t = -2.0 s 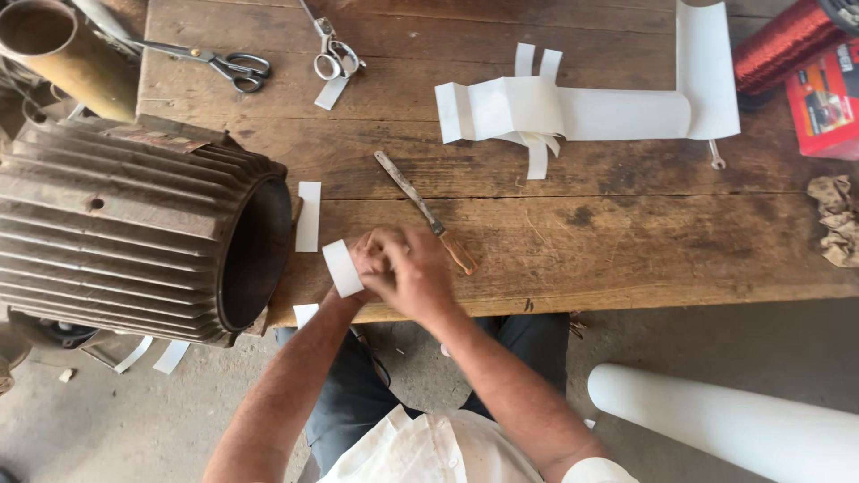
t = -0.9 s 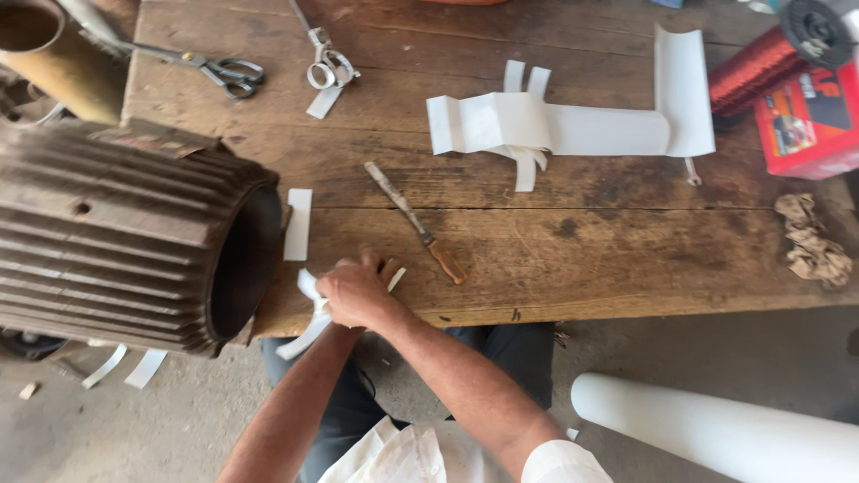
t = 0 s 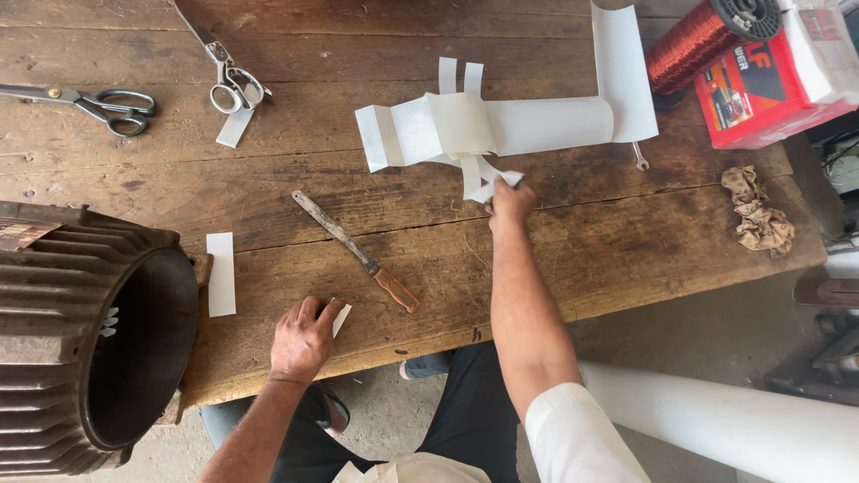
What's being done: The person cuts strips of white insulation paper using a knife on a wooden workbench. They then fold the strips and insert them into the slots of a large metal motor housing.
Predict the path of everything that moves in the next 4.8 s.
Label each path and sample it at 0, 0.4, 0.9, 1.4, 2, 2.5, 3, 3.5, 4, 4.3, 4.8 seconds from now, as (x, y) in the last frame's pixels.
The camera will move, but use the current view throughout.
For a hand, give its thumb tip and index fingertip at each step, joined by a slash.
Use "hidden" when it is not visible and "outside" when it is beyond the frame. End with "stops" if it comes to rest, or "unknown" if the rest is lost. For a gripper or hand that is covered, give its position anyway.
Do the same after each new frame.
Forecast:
wooden-handled knife: (356, 251) (356, 251) (356, 251) (356, 251) (469, 256) (446, 337) (430, 356) (436, 360) (428, 354) (421, 353) (417, 355)
white insulation paper strip: (485, 190) (486, 188) (459, 191) (498, 232) (498, 232) (498, 232) (498, 232) (498, 232) (467, 264) (448, 216) (426, 211)
folded white insulation paper strip: (341, 319) (341, 322) (340, 323) (350, 313) (366, 325) (391, 335) (396, 348) stops
left hand: (328, 322)/(339, 302) (328, 321)/(339, 303) (328, 323)/(338, 305) (347, 308)/(349, 284) (360, 331)/(362, 317) (379, 339)/(389, 322) (386, 354)/(406, 335) (386, 356)/(412, 341) (389, 354)/(408, 338) stops
right hand: (498, 180)/(499, 180) (509, 179)/(511, 178) (472, 181)/(474, 172) (374, 309)/(395, 277) (490, 300)/(502, 290) (474, 350)/(490, 348) (452, 368)/(476, 366) (470, 368)/(493, 355) (455, 271)/(466, 265) (449, 217)/(458, 217) (441, 223)/(446, 213)

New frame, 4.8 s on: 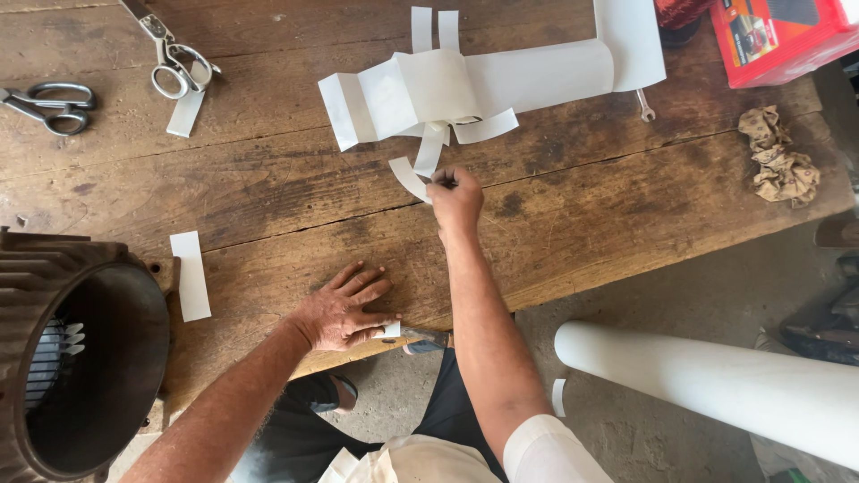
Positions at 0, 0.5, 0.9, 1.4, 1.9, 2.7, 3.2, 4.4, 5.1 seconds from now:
wooden-handled knife: (411, 333) (413, 332) (419, 333) (424, 334) (421, 338) (356, 420) (452, 224) (553, 180) (553, 180)
white insulation paper strip: (408, 180) (423, 136) (383, 140) stops
folded white insulation paper strip: (389, 330) (390, 329) (393, 328) (390, 325) (390, 329) (382, 322) (369, 229) (413, 241) (407, 237)
left hand: (379, 336)/(398, 318) (381, 334)/(397, 319) (381, 334)/(398, 318) (380, 335)/(401, 315) (376, 338)/(401, 317) (380, 342)/(400, 307) (378, 251)/(365, 208) (411, 285)/(409, 257) (405, 287)/(387, 245)
right hand: (430, 191)/(434, 180) (438, 138)/(438, 132) (446, 180)/(452, 172) (462, 358)/(474, 335) (452, 355)/(477, 359) (406, 405)/(423, 399) (491, 257)/(502, 262) (467, 239)/(496, 214) (484, 229)/(491, 227)

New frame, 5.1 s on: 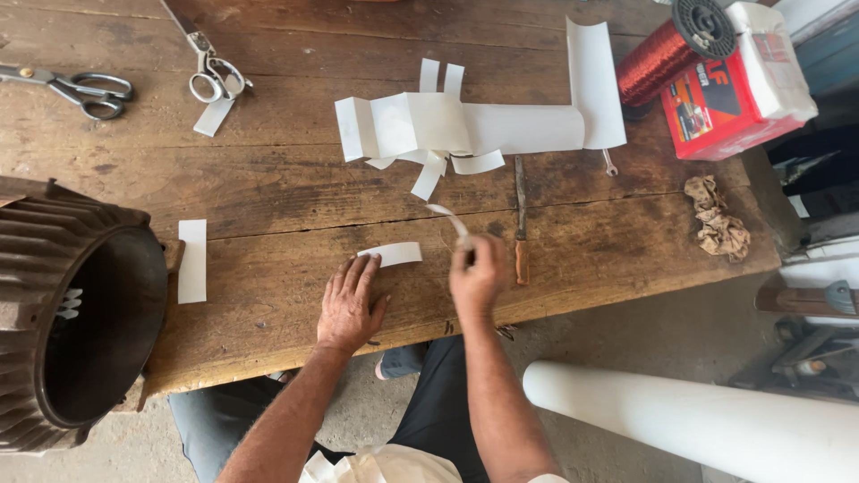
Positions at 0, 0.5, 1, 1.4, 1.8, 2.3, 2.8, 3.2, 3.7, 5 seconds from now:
white insulation paper strip: (478, 162) (478, 162) (478, 162) (478, 162) (478, 162) (478, 162) (459, 162) (457, 155) (461, 178) outside
folded white insulation paper strip: (391, 254) (387, 263) (377, 260) (457, 193) (435, 168) (426, 175) stops
left hand: (385, 299)/(373, 257) (381, 293)/(366, 253) (380, 290)/(366, 255) (382, 292)/(370, 257) (385, 294)/(373, 258) (386, 294)/(375, 259) (387, 295)/(376, 263) (387, 296)/(375, 264) (388, 297)/(375, 262) outside/(294, 467)
right hand: (461, 249)/(467, 246) (416, 262)/(418, 251) (406, 261)/(398, 248) (469, 200)/(471, 193) (441, 157)/(439, 159) (456, 184)/(474, 161) (470, 178)/(467, 173) (473, 172)/(471, 160) (460, 185)/(465, 180) (318, 471)/(310, 463)

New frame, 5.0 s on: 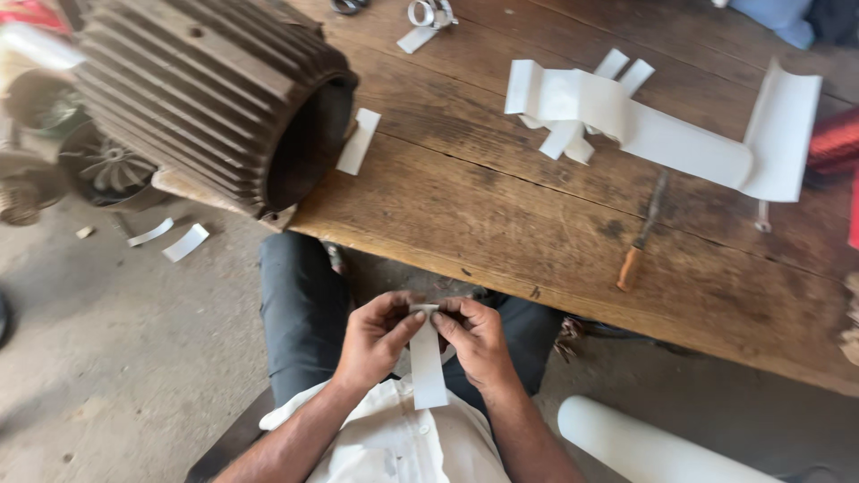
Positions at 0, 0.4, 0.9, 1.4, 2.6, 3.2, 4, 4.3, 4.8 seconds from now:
white insulation paper strip: (427, 358) (445, 347) (457, 329) (466, 331) (463, 266) (451, 289) (447, 255) (461, 291) (452, 297)
left hand: (421, 318)/(423, 301) (430, 317)/(440, 307) (449, 308)/(449, 295) (459, 303)/(456, 297) (456, 270)/(460, 275) (450, 292)/(440, 290) (453, 292)/(455, 272) (450, 344)/(448, 304) (434, 277)/(437, 267)
right hand: (437, 317)/(431, 308) (451, 315)/(448, 303) (458, 303)/(460, 295) (472, 300)/(474, 302) (474, 255)/(468, 244) (474, 279)/(474, 274) (498, 239)/(485, 234) (472, 281)/(472, 256) (456, 283)/(455, 257)

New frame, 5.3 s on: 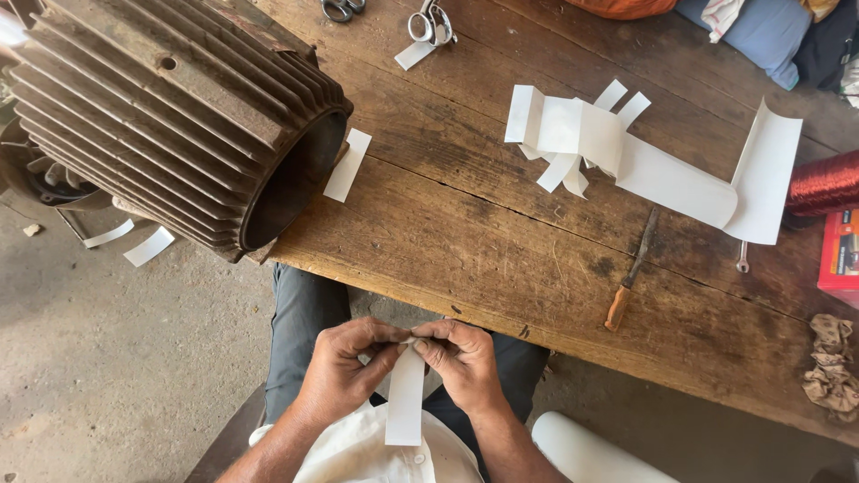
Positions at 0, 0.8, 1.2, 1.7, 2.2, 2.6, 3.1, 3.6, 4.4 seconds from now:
white insulation paper strip: (405, 394) (404, 406) (405, 373) (388, 399) (397, 359) (374, 318) (373, 335) (312, 319) hidden
left hand: (399, 351)/(404, 337) (409, 362)/(404, 351) (400, 341)/(392, 344) (411, 371)/(401, 367) (394, 365)/(387, 364) (358, 327)/(361, 329) (352, 336)/(354, 322) (295, 310)/(297, 307) (190, 71)/(155, 30)
right hand: (421, 345)/(417, 335) (418, 353)/(416, 348) (434, 338)/(435, 330) (415, 375)/(420, 367) (402, 358)/(406, 352) (439, 282)/(435, 273) (382, 322)/(373, 317) (316, 347)/(311, 302) (264, 168)/(269, 164)

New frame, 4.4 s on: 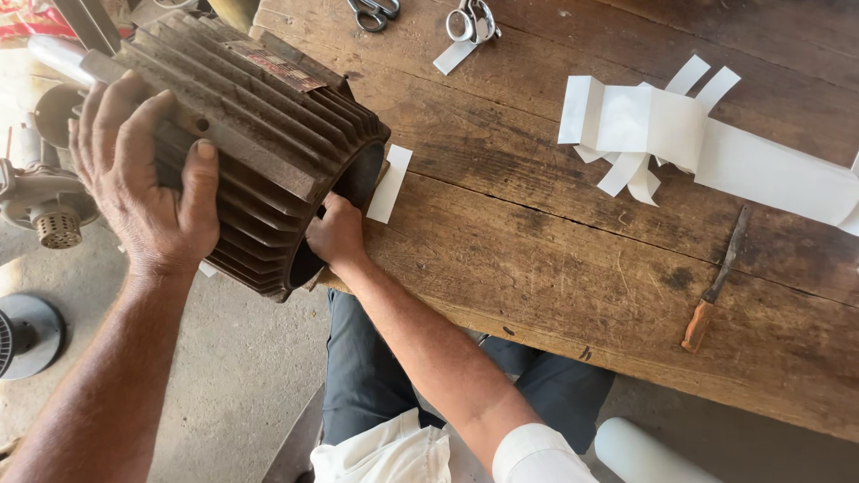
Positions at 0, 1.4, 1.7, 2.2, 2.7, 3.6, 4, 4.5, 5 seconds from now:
finned metal motor housing: (235, 154) (240, 155) (241, 151) (237, 147) (205, 169) (223, 166) (226, 162) (245, 163) (348, 169)
left hand: (200, 144)/(165, 99) (203, 140)/(175, 101) (206, 133)/(175, 96) (200, 134)/(172, 98) (48, 98)/(79, 93) (96, 126)/(130, 108) (84, 198)/(118, 149) (108, 246)/(126, 189) (302, 285)/(315, 261)
right hand: (297, 206)/(302, 200) (323, 231)/(328, 223) (297, 202)/(305, 211) (299, 195)/(309, 202) (290, 230)/(309, 212) (290, 225)/(305, 207) (373, 246)/(392, 211) (409, 207)/(431, 173) (442, 138)/(466, 94)

